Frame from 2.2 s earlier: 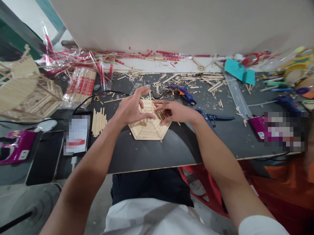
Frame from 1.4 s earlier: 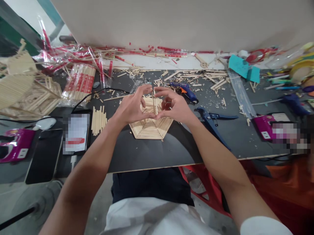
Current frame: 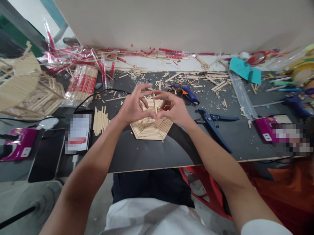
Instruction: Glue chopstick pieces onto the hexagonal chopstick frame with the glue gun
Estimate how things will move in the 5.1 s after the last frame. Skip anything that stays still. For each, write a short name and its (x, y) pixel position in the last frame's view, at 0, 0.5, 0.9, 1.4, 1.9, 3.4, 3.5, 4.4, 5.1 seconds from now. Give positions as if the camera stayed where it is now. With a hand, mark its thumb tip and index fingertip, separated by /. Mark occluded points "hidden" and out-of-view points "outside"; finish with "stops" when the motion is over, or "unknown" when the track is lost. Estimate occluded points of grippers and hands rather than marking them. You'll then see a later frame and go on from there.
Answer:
left hand: (159, 120)/(153, 85) (160, 119)/(152, 85) (160, 118)/(151, 83) (161, 117)/(153, 86) (164, 121)/(158, 89) (164, 120)/(161, 85) (164, 120)/(161, 86) (164, 120)/(161, 84) (159, 107)/(153, 86)
right hand: (155, 118)/(155, 100) (156, 117)/(155, 99) (155, 116)/(154, 99) (158, 100)/(157, 97) (159, 103)/(156, 106) (164, 103)/(163, 92) (162, 104)/(161, 92) (160, 105)/(159, 90) (160, 107)/(157, 98)

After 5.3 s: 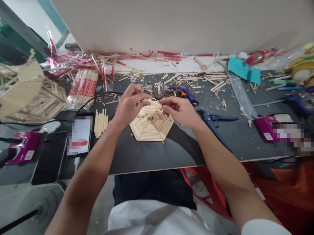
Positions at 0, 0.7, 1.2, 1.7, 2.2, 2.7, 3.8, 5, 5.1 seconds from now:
small bundle of chopstick pieces: (153, 102) (156, 102) stops
left hand: (149, 101)/(150, 97) (151, 100)/(151, 98) (157, 105)/(158, 103) (156, 104)/(160, 103) (155, 103)/(157, 101) (154, 102)/(154, 98) (157, 103)/(158, 102) (161, 105)/(161, 105) (161, 105)/(160, 105)
right hand: (161, 107)/(158, 105) (161, 107)/(159, 100) (163, 105)/(158, 103) (162, 104)/(158, 104) (163, 103)/(159, 102) (165, 102)/(161, 100) (168, 101)/(164, 101) (165, 104)/(158, 105) (164, 104)/(158, 105)

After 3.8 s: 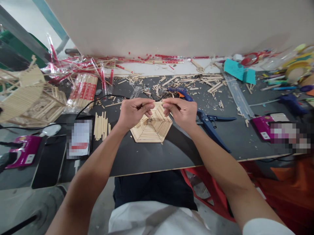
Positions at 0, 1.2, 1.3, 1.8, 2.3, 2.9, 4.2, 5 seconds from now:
small bundle of chopstick pieces: (158, 104) (157, 104) (157, 104) (152, 102) (143, 98) (142, 101) (144, 105) (144, 106)
blue glue gun with orange trigger: (184, 93) (184, 93) (184, 93) (184, 93) (183, 94) (182, 95) (187, 82) (170, 95)
left hand: (155, 105)/(156, 104) (159, 107)/(159, 107) (159, 107)/(158, 107) (156, 103)/(155, 101) (141, 92)/(145, 93) (140, 92)/(145, 95) (145, 96)/(144, 100) (145, 98)/(144, 97)
right hand: (165, 103)/(161, 103) (162, 106)/(156, 107) (162, 106)/(156, 107) (157, 107)/(154, 104) (182, 93)/(181, 97) (189, 86)/(187, 93) (187, 88)/(188, 88) (170, 103)/(176, 102)

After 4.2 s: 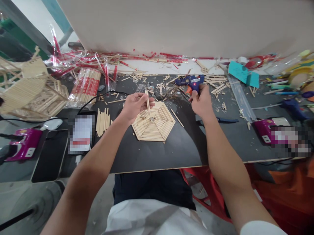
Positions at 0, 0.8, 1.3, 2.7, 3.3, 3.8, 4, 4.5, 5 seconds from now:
blue glue gun with orange trigger: (192, 82) (175, 94) (171, 96) (170, 98) (170, 98) (170, 96) (171, 95) (172, 94) (174, 93)
left hand: (150, 94)/(148, 98) (150, 96)/(148, 95) (149, 97)/(148, 96) (150, 99)/(147, 98) stops
right hand: (191, 88)/(192, 88) (174, 103)/(180, 102) (172, 106)/(175, 104) (171, 107)/(172, 103) (172, 106)/(173, 102) (173, 105)/(173, 102) (173, 104)/(173, 101) (174, 103)/(174, 99) (174, 101)/(175, 99)

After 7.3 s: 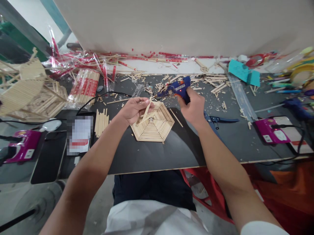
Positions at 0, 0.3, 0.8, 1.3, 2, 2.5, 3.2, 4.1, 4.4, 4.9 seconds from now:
small bundle of chopstick pieces: (147, 110) (147, 109) (147, 106) (146, 105) (146, 105) (152, 109) (154, 111) (159, 104) (161, 105) (162, 105)
blue glue gun with orange trigger: (179, 87) (182, 85) (182, 94) (188, 95) stops
single chopstick piece: (177, 117) (177, 117) (177, 117) (177, 118) (178, 116) (158, 110) (156, 111) hidden hidden hidden
left hand: (152, 102)/(149, 102) (151, 102)/(149, 102) (150, 98)/(148, 100) (151, 97)/(148, 100) (149, 96)/(148, 99) (156, 100)/(152, 101) (158, 104)/(155, 102) (160, 107)/(156, 101) (164, 108)/(161, 104) (166, 110)/(162, 105)
right hand: (178, 96)/(178, 93) (178, 96)/(181, 92) (181, 107)/(181, 100) (180, 129)/(168, 110) (179, 128)/(171, 106) (157, 127)/(157, 94) (153, 126)/(153, 96) (164, 107)/(159, 104) (166, 108)/(161, 105) (166, 107)/(164, 104)

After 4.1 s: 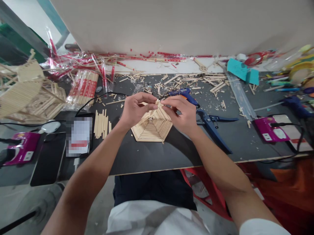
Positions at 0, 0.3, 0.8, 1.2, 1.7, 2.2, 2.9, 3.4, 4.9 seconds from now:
small bundle of chopstick pieces: (158, 104) (160, 105) (161, 105) (153, 108) (151, 101) (154, 99) (157, 100) (157, 102) (157, 105)
left hand: (159, 107)/(155, 101) (163, 108)/(160, 104) (165, 110)/(161, 105) (156, 99)/(152, 97) (149, 94)/(145, 90) (147, 99)/(145, 95) (149, 100)/(152, 98) (151, 103)/(154, 101) (158, 103)/(155, 95)
right hand: (163, 107)/(158, 104) (165, 108)/(160, 106) (165, 107)/(162, 104) (162, 111)/(156, 106) (156, 116)/(158, 103) (166, 105)/(161, 102) (166, 103)/(163, 101) (163, 103)/(162, 102) (156, 112)/(155, 114)

